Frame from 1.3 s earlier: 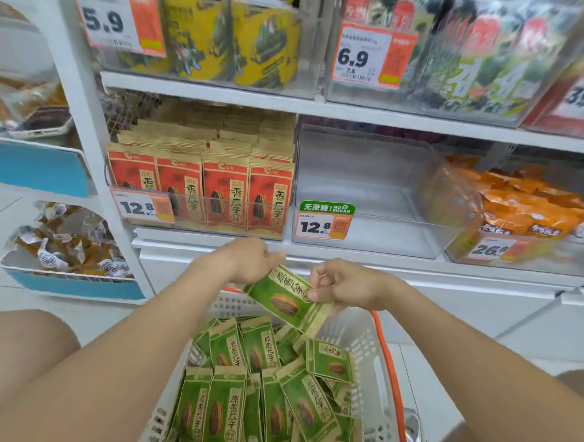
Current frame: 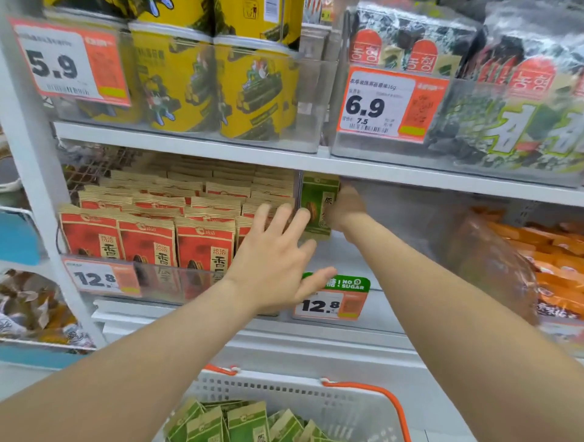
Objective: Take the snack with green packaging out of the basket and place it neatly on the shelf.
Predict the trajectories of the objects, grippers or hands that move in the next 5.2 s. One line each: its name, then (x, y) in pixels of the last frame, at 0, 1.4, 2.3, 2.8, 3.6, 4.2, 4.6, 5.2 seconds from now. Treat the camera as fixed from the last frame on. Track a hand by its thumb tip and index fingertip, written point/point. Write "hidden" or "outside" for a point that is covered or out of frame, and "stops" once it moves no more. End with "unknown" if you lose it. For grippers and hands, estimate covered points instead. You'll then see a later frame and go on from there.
green sunflower seed packet: outside outside outside (316, 396) (362, 215) (320, 206) (320, 207) (328, 229)
left hand: (327, 266)/(290, 251) (300, 290)/(294, 281) (288, 432)/(277, 435) (292, 355)/(295, 340) (290, 302)/(295, 258) (287, 313)/(289, 265) (289, 312)/(289, 265) (274, 296)/(290, 262)
right hand: (326, 207)/(331, 196) (336, 233)/(347, 252) outside (319, 332)/(319, 335) (373, 203)/(370, 203) (328, 203)/(343, 199) (335, 214)/(343, 206) (354, 273)/(349, 280)

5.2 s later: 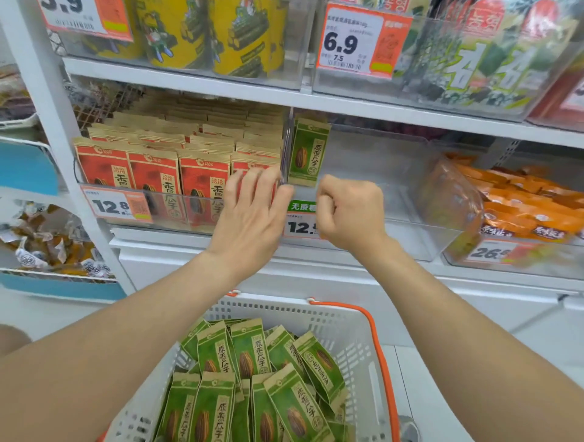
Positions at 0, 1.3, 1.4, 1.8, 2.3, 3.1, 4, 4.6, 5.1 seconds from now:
green sunflower seed packet: (297, 406) (280, 326) (288, 303) (289, 257) (271, 197) (324, 151) (306, 154) stops
left hand: (265, 218)/(278, 189) (276, 266)/(262, 272) (287, 252)/(261, 267) (281, 195)/(262, 232) (245, 167)/(263, 179) (284, 210)/(287, 181) (261, 227)/(274, 198) stops
right hand: (330, 194)/(326, 202) (289, 295)/(284, 302) (301, 270)/(300, 274) (302, 225)/(316, 258) (295, 199)/(290, 196) (339, 157)/(335, 142) (313, 161)/(320, 159) (324, 163)/(320, 160) (324, 164)/(322, 162)

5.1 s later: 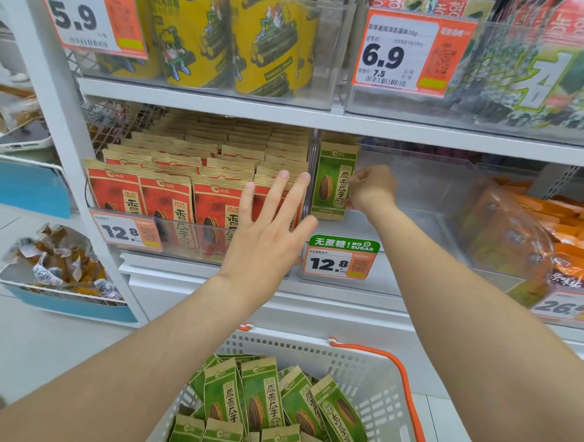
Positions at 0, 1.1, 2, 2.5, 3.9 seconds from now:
green sunflower seed packet: (339, 410) (339, 410) (330, 407) (326, 385) (334, 242)
left hand: (282, 258)/(297, 228) (292, 276)/(305, 229) (284, 404)/(283, 399) (307, 406)/(315, 359) (313, 189)/(350, 211)
right hand: (352, 187)/(350, 186) (382, 197)/(362, 206) outside/(341, 397) (315, 371)/(308, 383) (321, 230)/(347, 195)

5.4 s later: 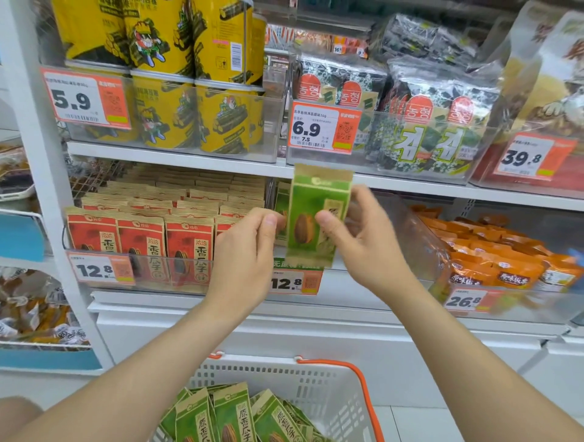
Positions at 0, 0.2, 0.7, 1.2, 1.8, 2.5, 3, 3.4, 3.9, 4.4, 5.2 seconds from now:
green sunflower seed packet: (318, 216) (330, 216) (295, 224) (287, 216) (292, 215) (292, 215) (292, 215) (292, 215) (292, 215) (292, 215) hidden
green sunflower seed packet: outside outside outside outside outside outside outside (328, 397) (314, 285) (305, 230) (286, 222)
left hand: (271, 215)/(280, 228) (285, 257)/(279, 226) (283, 285)/(267, 252) (282, 285)/(264, 258) (283, 281)/(274, 237) (266, 437)/(262, 430) outside (311, 339)/(312, 348) (281, 254)/(293, 293) (285, 275)/(272, 243) (282, 275)/(264, 266)
right hand: (319, 216)/(328, 201) (336, 224)/(344, 204) (303, 223)/(306, 220) (295, 228)/(304, 232) (320, 223)/(327, 238) (325, 393)/(329, 397) (315, 381)/(308, 376) (319, 369)/(338, 358) (324, 236)/(323, 247) (315, 228)/(318, 218) (291, 232)/(307, 228)

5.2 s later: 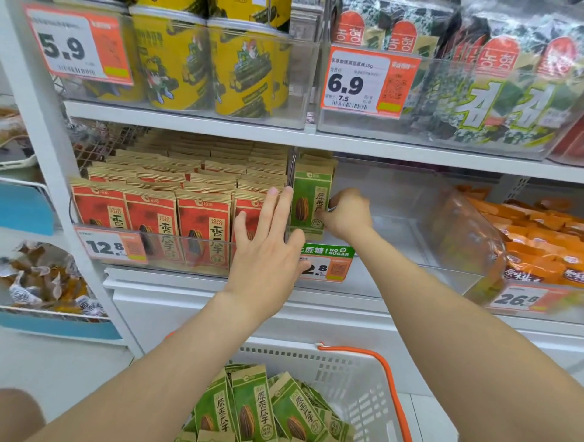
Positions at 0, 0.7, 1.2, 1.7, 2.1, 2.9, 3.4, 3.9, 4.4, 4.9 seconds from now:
green sunflower seed packet: outside outside outside outside outside (365, 435) (346, 414) (328, 365) (338, 392) (334, 372)
left hand: (306, 261)/(286, 249) (305, 260)/(307, 234) (309, 412)/(306, 405) outside outside (325, 337)/(319, 320) (321, 326)/(292, 355) (311, 300)/(312, 300) (318, 291)/(322, 288) (294, 266)/(310, 265)
right hand: (315, 211)/(333, 208) (352, 215)/(354, 225) (327, 322)/(335, 326) (347, 402)/(374, 413) (355, 387)/(368, 399) (341, 379)/(340, 378) (342, 329)/(337, 309) (331, 349)/(350, 339) (318, 299)/(313, 309) (326, 288)/(337, 295)

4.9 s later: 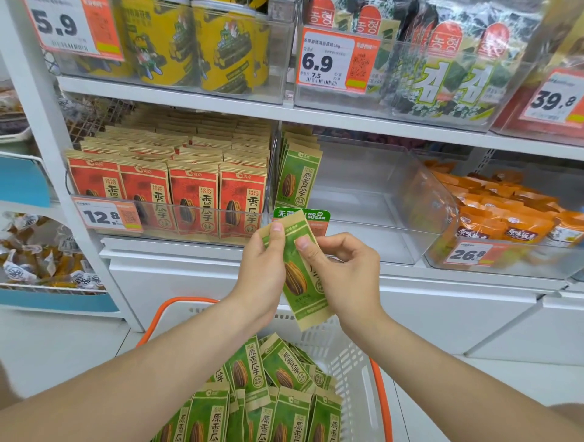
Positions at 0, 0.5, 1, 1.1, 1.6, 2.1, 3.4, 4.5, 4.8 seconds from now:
green sunflower seed packet: (299, 270) (296, 255) (302, 252) (302, 253) (347, 153) (302, 181) (291, 178) (298, 184) (298, 184)
left hand: (276, 227)/(291, 227) (295, 206)/(301, 210) (306, 210)/(310, 219) (303, 212)/(310, 218) (271, 181)/(277, 181) (284, 224)/(275, 213) (283, 222)/(270, 218) (288, 356)/(284, 359) (229, 414)/(253, 410)
right hand: (303, 241)/(313, 248) (312, 232)/(321, 231) (317, 227)/(321, 236) (315, 227)/(323, 236) (345, 166)/(363, 155) (301, 179)/(310, 176) (286, 194)/(294, 178) (325, 253)/(318, 252) (309, 296)/(301, 293)

